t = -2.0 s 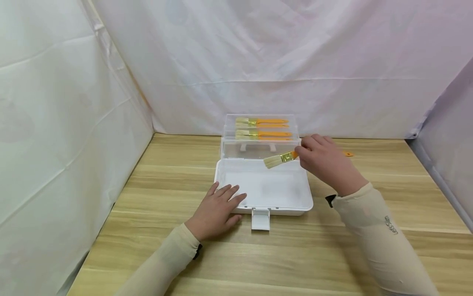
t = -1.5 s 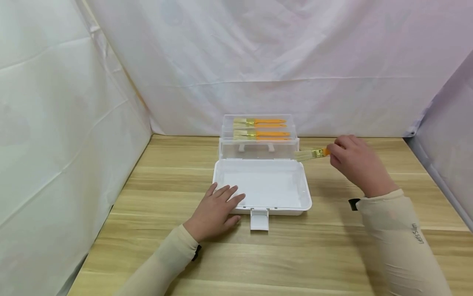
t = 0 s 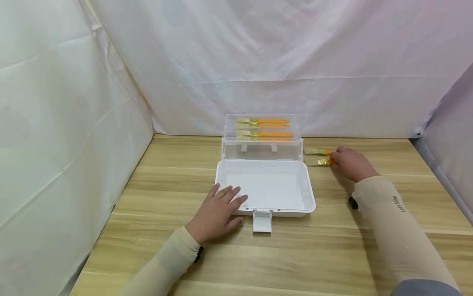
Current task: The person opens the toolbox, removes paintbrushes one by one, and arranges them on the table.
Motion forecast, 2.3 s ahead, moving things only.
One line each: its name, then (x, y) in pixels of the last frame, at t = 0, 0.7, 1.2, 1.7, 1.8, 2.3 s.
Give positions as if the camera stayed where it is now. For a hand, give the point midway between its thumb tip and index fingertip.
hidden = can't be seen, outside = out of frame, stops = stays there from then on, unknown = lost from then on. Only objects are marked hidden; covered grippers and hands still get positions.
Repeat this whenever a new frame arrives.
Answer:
right hand: (335, 164) (332, 164) (328, 156) (317, 144) (313, 142) unknown

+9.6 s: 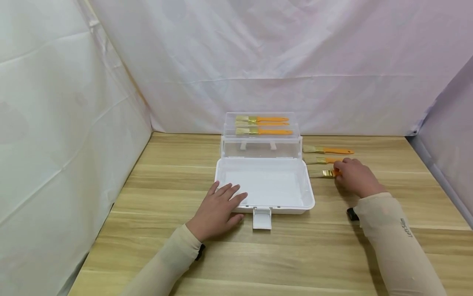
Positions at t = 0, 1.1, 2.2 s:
right hand: (339, 176) (335, 163) (275, 131)

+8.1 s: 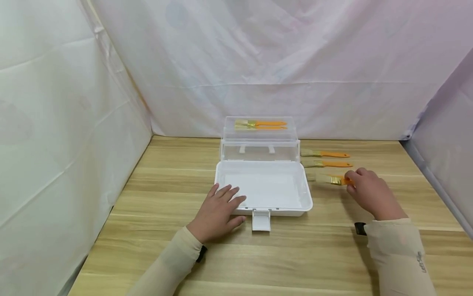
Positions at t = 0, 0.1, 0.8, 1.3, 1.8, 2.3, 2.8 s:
orange-handled paintbrush: (344, 181) (345, 184) (337, 193) (338, 193) (337, 191) stops
right hand: (350, 184) (349, 188) (343, 196) (343, 196) (342, 194) (340, 188) (328, 170)

